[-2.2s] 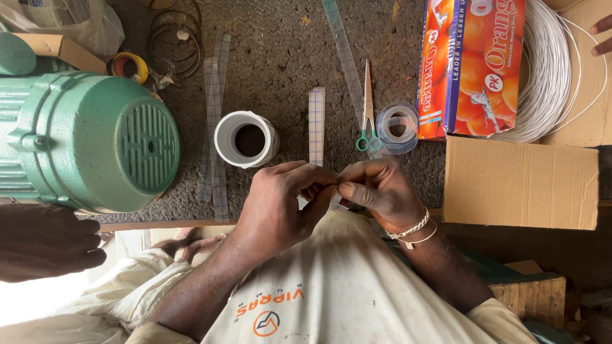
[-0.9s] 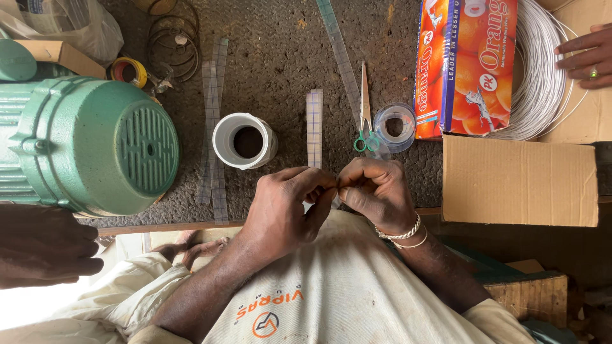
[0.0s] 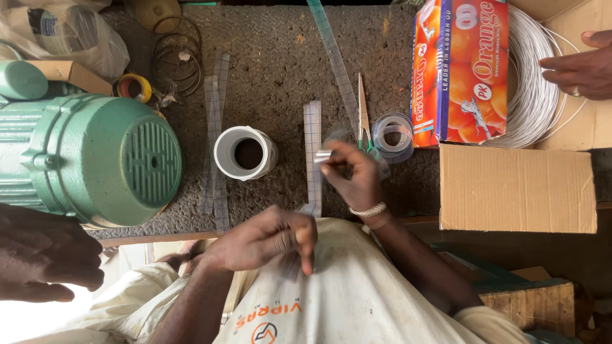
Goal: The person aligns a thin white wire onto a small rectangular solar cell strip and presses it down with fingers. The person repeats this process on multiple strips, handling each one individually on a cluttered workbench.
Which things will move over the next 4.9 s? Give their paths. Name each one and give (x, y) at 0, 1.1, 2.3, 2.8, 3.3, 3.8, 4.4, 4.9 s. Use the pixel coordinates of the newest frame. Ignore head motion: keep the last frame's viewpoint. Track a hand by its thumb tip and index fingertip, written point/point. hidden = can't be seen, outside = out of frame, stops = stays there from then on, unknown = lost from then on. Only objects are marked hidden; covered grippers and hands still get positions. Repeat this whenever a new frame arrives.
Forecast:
bundle of clear grid-lined strips: (304, 225) (330, 205) (325, 209) (309, 222) (321, 212) (330, 208) (330, 209) (321, 211)
clear grid-lined strip: (323, 156) (337, 192) hidden hidden hidden hidden hidden hidden
clear grid-lined strip: hidden hidden hidden (314, 163) (331, 192) hidden hidden hidden
left hand: (310, 239)/(307, 258) (330, 194)/(334, 187) (316, 196)/(327, 190) (309, 213)/(309, 214) (325, 198)/(325, 189) (325, 193)/(328, 191) (325, 199)/(325, 192) (315, 201)/(317, 198)
right hand: (321, 166)/(325, 142) (343, 193)/(346, 186) (350, 201)/(351, 197) (311, 170)/(310, 158) (336, 197)/(339, 189) (335, 195)/(340, 191) (335, 197)/(339, 191) (332, 166)/(335, 165)

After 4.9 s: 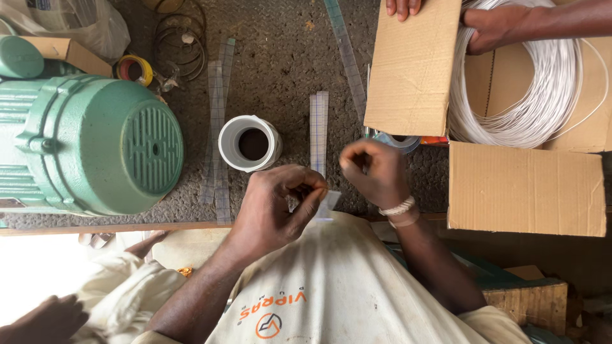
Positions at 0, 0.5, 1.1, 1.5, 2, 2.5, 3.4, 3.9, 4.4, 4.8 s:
bundle of clear grid-lined strips: (324, 205) (304, 245) (336, 202) (337, 202) (336, 210) (329, 214) (339, 201) (339, 204) (336, 211) (331, 212)
clear grid-lined strip: hidden (331, 169) (340, 190) hidden hidden hidden hidden hidden hidden hidden
clear grid-lined strip: hidden hidden hidden hidden hidden (318, 145) (342, 188) hidden hidden hidden
left hand: (319, 194)/(321, 192) (324, 214)/(318, 214) (331, 193)/(335, 186) (331, 190)/(334, 188) (334, 198)/(336, 190) (319, 211)/(323, 210) (334, 191)/(336, 182) (332, 191)/(333, 186) (334, 196)/(334, 187) (325, 193)/(329, 188)
right hand: (337, 159)/(339, 158) (334, 180)/(344, 152) (348, 189)/(353, 184) (346, 190)/(350, 184) (347, 199)/(349, 192) (315, 155)/(317, 139) (349, 190)/(353, 184) (346, 191)/(348, 182) (344, 198)/(348, 190) (354, 192)/(353, 189)

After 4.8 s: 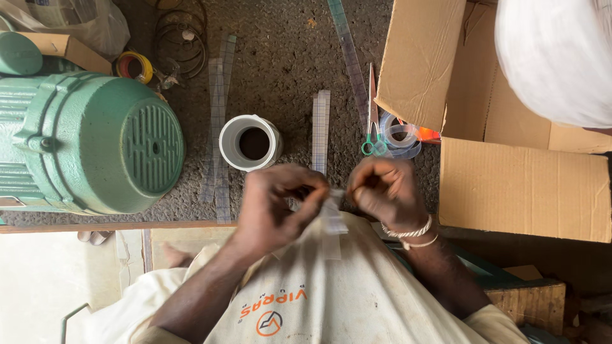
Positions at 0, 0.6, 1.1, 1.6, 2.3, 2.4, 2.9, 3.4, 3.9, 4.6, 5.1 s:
bundle of clear grid-lined strips: (332, 212) (305, 246) (340, 200) (340, 201) (336, 212) (326, 209) (302, 246) (340, 205) (340, 207) (337, 218) (326, 224)
clear grid-lined strip: hidden (334, 162) (342, 184) hidden hidden hidden hidden hidden hidden hidden hidden
clear grid-lined strip: hidden hidden hidden hidden hidden hidden (332, 166) (342, 190) hidden hidden hidden
left hand: (326, 193)/(330, 188) (325, 210)/(323, 216) (335, 189)/(337, 183) (333, 187)/(336, 185) (332, 192)/(336, 189) (322, 193)/(323, 188) (323, 204)/(325, 223) (337, 195)/(338, 186) (333, 191)/(338, 187) (336, 197)/(338, 188) (318, 207)/(322, 211)
right hand: (354, 192)/(354, 189) (328, 173)/(343, 134) (350, 187)/(354, 179) (346, 190)/(350, 182) (360, 189)/(360, 186) (355, 167)/(356, 167) (326, 170)/(336, 148) (352, 191)/(351, 183) (349, 192)/(353, 184) (348, 199)/(352, 193) (314, 155)/(316, 131)

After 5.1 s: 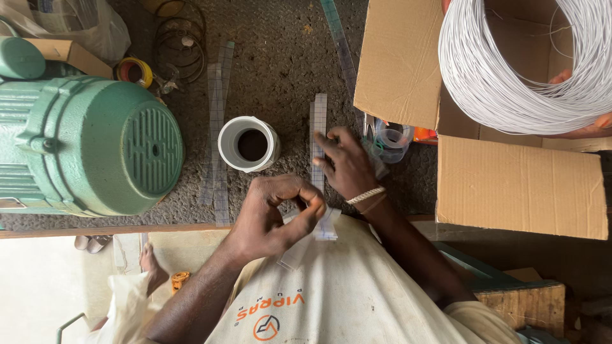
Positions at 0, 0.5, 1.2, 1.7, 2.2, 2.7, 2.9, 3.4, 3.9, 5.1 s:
bundle of clear grid-lined strips: (324, 225) (296, 242) (328, 214) (333, 221) (317, 229) (316, 252) (319, 243) (340, 217) (339, 213) (301, 244)
clear grid-lined strip: (318, 143) (332, 161) (339, 193) hidden hidden hidden hidden hidden hidden hidden
clear grid-lined strip: hidden hidden hidden hidden hidden (313, 158) (338, 162) (346, 190) hidden hidden
left hand: (316, 208)/(320, 212) (325, 202)/(317, 186) (332, 191)/(336, 189) (335, 202)/(334, 194) (309, 188)/(313, 189) (320, 218)/(324, 236) (323, 197)/(312, 172) (337, 194)/(341, 187) (335, 192)/(337, 187) (326, 198)/(316, 179)
right hand: (312, 158)/(313, 134) (332, 185)/(345, 148) (347, 193)/(350, 189) (348, 199)/(348, 193) (358, 177)/(358, 176) (321, 169)/(325, 156) (337, 188)/(349, 158) (354, 194)/(358, 187) (348, 194)/(348, 187) (338, 185)/(348, 158)

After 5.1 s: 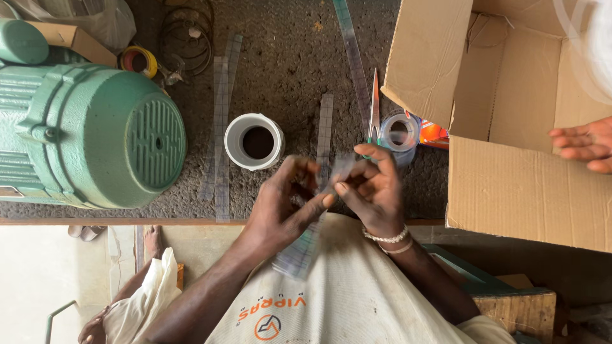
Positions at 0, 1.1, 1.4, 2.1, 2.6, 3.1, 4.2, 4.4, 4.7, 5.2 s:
bundle of clear grid-lined strips: (301, 244) (337, 213) (332, 220) (330, 216) (326, 220) (326, 225) (295, 249) (298, 245) (326, 245) (324, 228)
clear grid-lined strip: (340, 170) (340, 190) hidden hidden hidden hidden hidden hidden hidden hidden
clear grid-lined strip: (325, 134) (325, 134) (325, 134) (325, 134) (325, 134) (325, 134) (321, 145) (315, 173) (349, 184) (348, 191)
left hand: (329, 199)/(319, 179) (332, 189)/(335, 189) (333, 195)/(331, 191) (331, 194)/(332, 187) (328, 199)/(332, 184) (330, 198)/(334, 188) (326, 212)/(327, 223) (330, 213)/(309, 210) (337, 190)/(337, 178) (340, 194)/(339, 189)
right hand: (341, 186)/(352, 159) (347, 192)/(351, 188) (345, 191)/(346, 186) (342, 194)/(346, 189) (344, 195)/(339, 186) (343, 201)/(344, 194) (318, 158)/(322, 151) (325, 174)/(334, 154) (345, 200)/(361, 168) (356, 193)/(360, 186)

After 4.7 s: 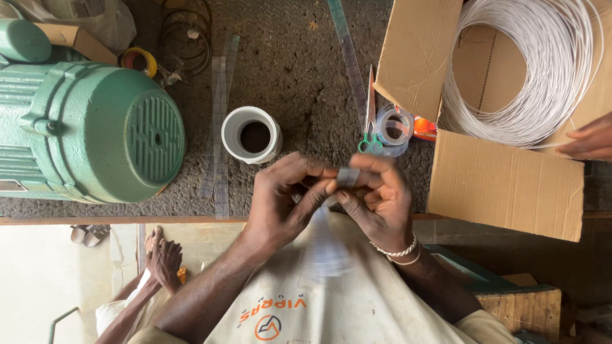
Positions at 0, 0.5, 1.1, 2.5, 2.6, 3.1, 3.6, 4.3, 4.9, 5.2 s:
bundle of clear grid-lined strips: (325, 239) (323, 222) (329, 214) (322, 149) (322, 149) (318, 150) (308, 160) (316, 146) (330, 149) (333, 133)
left hand: (334, 183)/(334, 172) (337, 188)/(337, 183) (337, 186)/(338, 182) (314, 226)/(282, 180) (327, 206)/(308, 150) (318, 189)/(288, 146) (338, 178)/(326, 143) (328, 152)/(308, 137) (339, 161)/(318, 143) (351, 145)/(321, 123)
right hand: (343, 195)/(358, 162) (353, 186)/(357, 180) (350, 186)/(352, 180) (341, 190)/(311, 152) (341, 192)/(311, 152) (314, 165)/(301, 148) (328, 170)/(315, 192) (316, 254)/(304, 248) (354, 250)/(352, 237) (350, 207)/(350, 199)

